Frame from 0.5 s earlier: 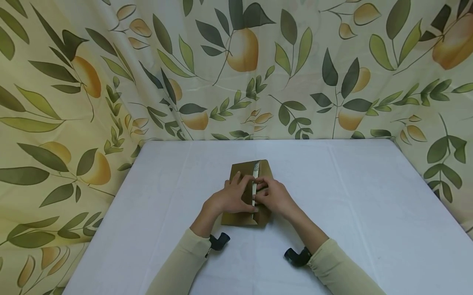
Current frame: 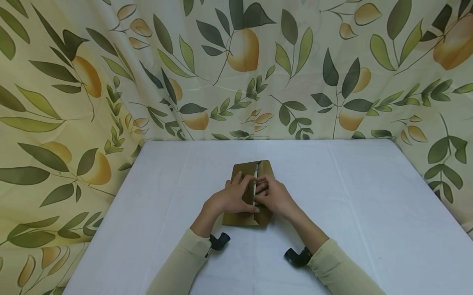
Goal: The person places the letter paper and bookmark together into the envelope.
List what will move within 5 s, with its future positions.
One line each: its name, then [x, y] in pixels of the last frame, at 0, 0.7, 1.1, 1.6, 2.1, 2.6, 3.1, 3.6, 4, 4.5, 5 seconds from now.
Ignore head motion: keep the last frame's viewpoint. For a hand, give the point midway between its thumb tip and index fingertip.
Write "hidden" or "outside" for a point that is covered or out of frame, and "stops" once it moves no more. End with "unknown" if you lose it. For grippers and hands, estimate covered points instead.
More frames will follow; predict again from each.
right hand: [263, 189] [271, 184] [287, 174] [299, 171] [293, 177] [283, 183] [281, 182] [274, 184] [273, 186] [270, 188] [267, 191]

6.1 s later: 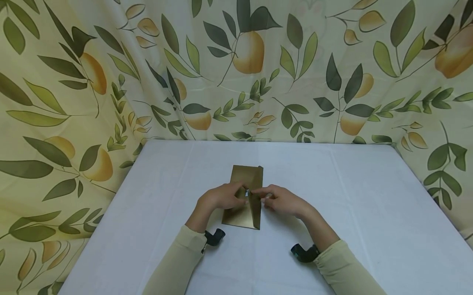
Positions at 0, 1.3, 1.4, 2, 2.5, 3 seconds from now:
right hand: [267, 196] [263, 199] [263, 199] [262, 201] stops

